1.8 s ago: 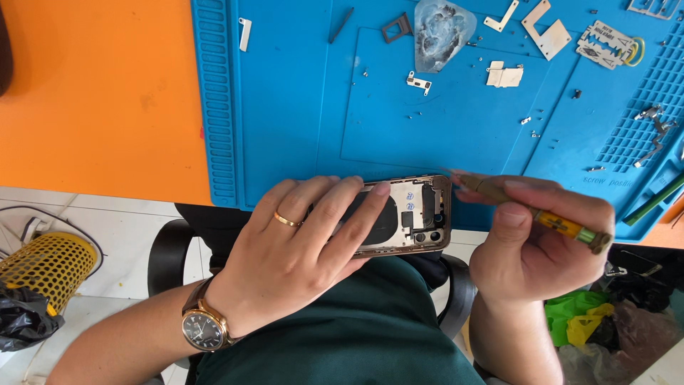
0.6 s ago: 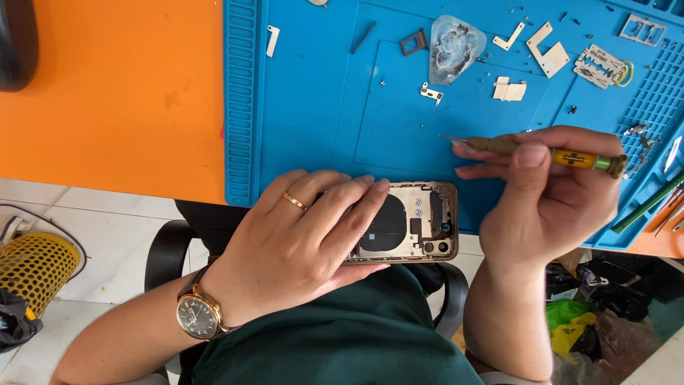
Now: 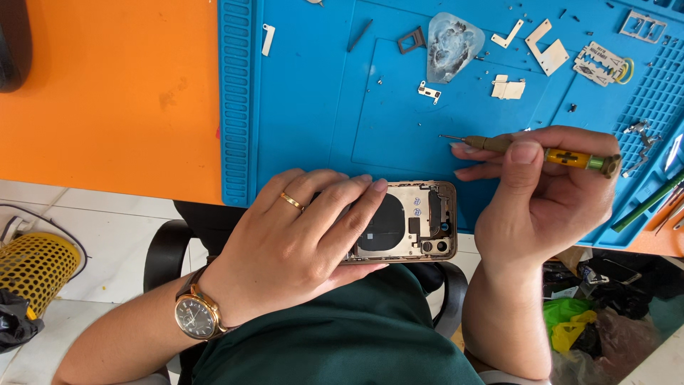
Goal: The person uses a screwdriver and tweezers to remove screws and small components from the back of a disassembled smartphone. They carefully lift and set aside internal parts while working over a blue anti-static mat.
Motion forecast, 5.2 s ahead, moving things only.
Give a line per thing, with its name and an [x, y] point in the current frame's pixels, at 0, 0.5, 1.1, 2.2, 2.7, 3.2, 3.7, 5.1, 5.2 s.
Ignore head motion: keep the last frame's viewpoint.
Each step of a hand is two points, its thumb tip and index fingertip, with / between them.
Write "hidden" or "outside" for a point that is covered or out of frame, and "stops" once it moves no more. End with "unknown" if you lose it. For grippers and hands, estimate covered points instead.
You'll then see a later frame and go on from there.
olive and yellow precision screwdriver: [532, 152] [513, 203] [526, 213] [443, 243] [445, 244] [440, 239] [444, 236] [504, 147] [504, 147]
left hand: [389, 261]/[380, 185] [389, 262]/[380, 187] [391, 262]/[377, 190] [396, 264]/[378, 185] [397, 269]/[375, 184] [392, 265]/[355, 191] [389, 265]/[355, 185] [388, 257]/[377, 184] [389, 256]/[378, 186]
right hand: [523, 140]/[521, 135] [492, 199]/[514, 188] [512, 212]/[534, 201] [432, 242]/[441, 241] [437, 235]/[439, 234] [428, 246]/[449, 239] [424, 245]/[456, 248] [502, 143]/[500, 134] [498, 141]/[502, 133]

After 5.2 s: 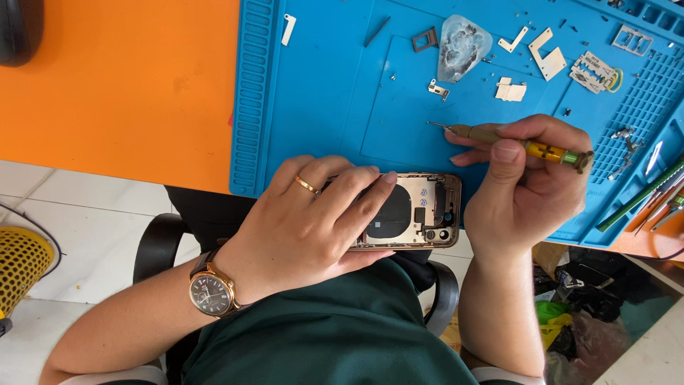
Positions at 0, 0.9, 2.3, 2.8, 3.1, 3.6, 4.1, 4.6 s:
opened gold smartphone housing: [392, 213] [414, 192] [405, 198] [402, 211] [401, 211] [399, 212] [397, 212] [390, 213]
olive and yellow precision screwdriver: [513, 144] [513, 237] [510, 250] [506, 252] [470, 239] [437, 228] [435, 225] [435, 220]
left hand: [396, 249]/[389, 179] [424, 246]/[415, 204] [424, 231]/[405, 227] [373, 211]/[403, 189] [386, 251]/[391, 182] [389, 257]/[389, 182] [388, 258]/[386, 182] [388, 255]/[378, 181]
right hand: [510, 138]/[511, 132] [538, 240]/[513, 225] [521, 253]/[504, 233] [491, 239]/[508, 230] [462, 250]/[474, 247] [430, 242]/[436, 232] [429, 240]/[435, 228] [422, 238]/[445, 223]

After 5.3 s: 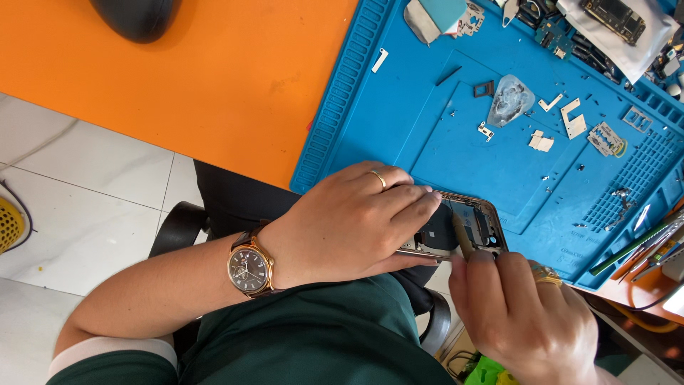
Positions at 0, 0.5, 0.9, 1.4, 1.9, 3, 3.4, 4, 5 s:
olive and yellow precision screwdriver: [466, 244] [461, 247] [460, 242] [518, 258] [501, 248] [496, 246] [494, 250] [493, 256] [498, 253]
left hand: [434, 264]/[437, 196] [437, 271]/[446, 187] [434, 274]/[446, 192] [438, 272]/[442, 196] [440, 273]/[442, 196] [444, 271]/[434, 195] [442, 276]/[436, 193] [445, 273]/[440, 192] [448, 269]/[438, 195]
right hand: [451, 261]/[485, 286] [436, 267]/[480, 301] [429, 267]/[473, 254] [528, 276]/[521, 267] [508, 269]/[500, 258] [501, 262]/[509, 266] [496, 266]/[502, 267] [483, 265]/[506, 300] [494, 263]/[512, 285]

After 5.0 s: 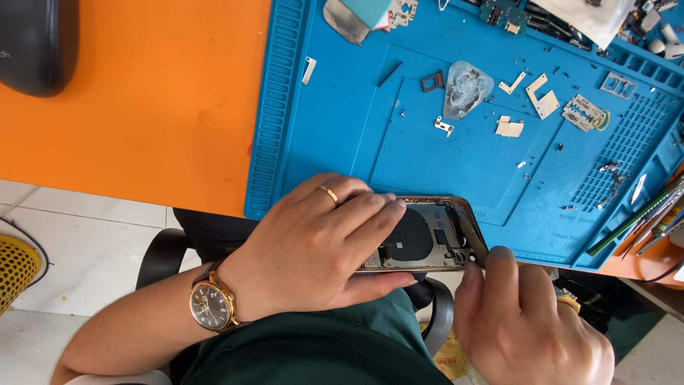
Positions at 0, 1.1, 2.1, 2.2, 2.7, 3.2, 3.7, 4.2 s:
opened gold smartphone housing: [410, 234] [408, 237] [434, 234] [438, 238] [436, 241] [433, 236] [435, 242] [434, 231]
olive and yellow precision screwdriver: [480, 250] [508, 256] [533, 237] [530, 239] [523, 238] [526, 234] [540, 230] [524, 215]
left hand: [414, 285]/[399, 204] [407, 286]/[401, 207] [421, 263]/[452, 201] [424, 260]/[455, 205] [429, 259]/[454, 209] [430, 254]/[443, 203] [432, 259]/[466, 202] [444, 245]/[474, 219]
right hand: [476, 261]/[497, 283] [507, 259]/[519, 259] [504, 224]/[501, 206] [498, 229]/[491, 213] [486, 222]/[487, 219] [488, 217]/[486, 213] [508, 213]/[495, 209] [488, 212]/[479, 203]

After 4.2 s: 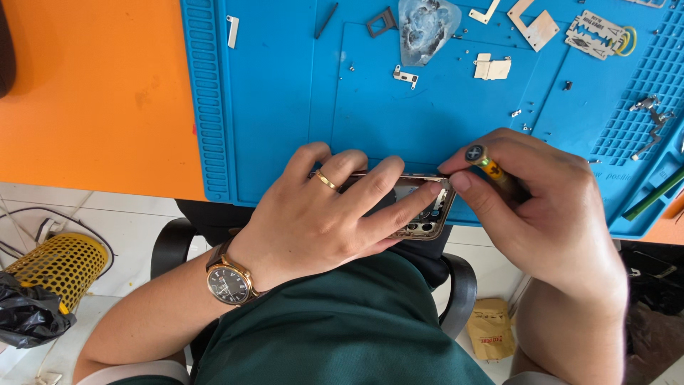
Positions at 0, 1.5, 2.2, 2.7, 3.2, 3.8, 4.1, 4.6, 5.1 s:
opened gold smartphone housing: [395, 201] [400, 220] stops
olive and yellow precision screwdriver: [498, 175] [473, 161] [455, 160] [461, 154] [456, 155] [455, 157] [445, 158] [443, 159] [468, 155]
left hand: [412, 216]/[435, 184] [405, 225]/[422, 185] [404, 228]/[425, 186] [405, 229]/[423, 182] [401, 232]/[421, 183] stops
right hand: [455, 175]/[448, 166] [445, 183]/[430, 155] [438, 182]/[420, 167] [435, 182]/[422, 164] [431, 179]/[423, 151] [430, 179]/[419, 172] [434, 181]/[414, 163] [431, 181]/[432, 185] [438, 184]/[430, 171]

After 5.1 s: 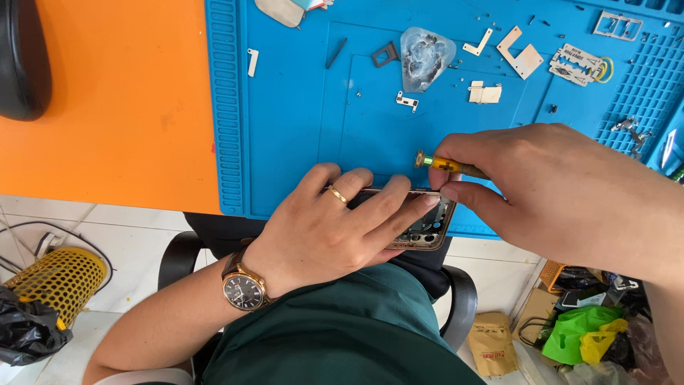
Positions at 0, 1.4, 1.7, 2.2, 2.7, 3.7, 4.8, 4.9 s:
olive and yellow precision screwdriver: [468, 169] [633, 230] [559, 246] [521, 232] [467, 224] [465, 222] [461, 223] [459, 222]
left hand: [406, 246]/[430, 194] [405, 250]/[419, 201] [414, 265]/[414, 202] [431, 269]/[415, 195] [431, 264]/[420, 190] [436, 263]/[419, 191] stops
right hand: [441, 196]/[433, 184] [657, 228]/[587, 233] [561, 244]/[581, 245] [533, 239]/[533, 228] [477, 240]/[478, 224] [484, 239]/[479, 226] [465, 238]/[473, 225] [467, 238]/[470, 227]

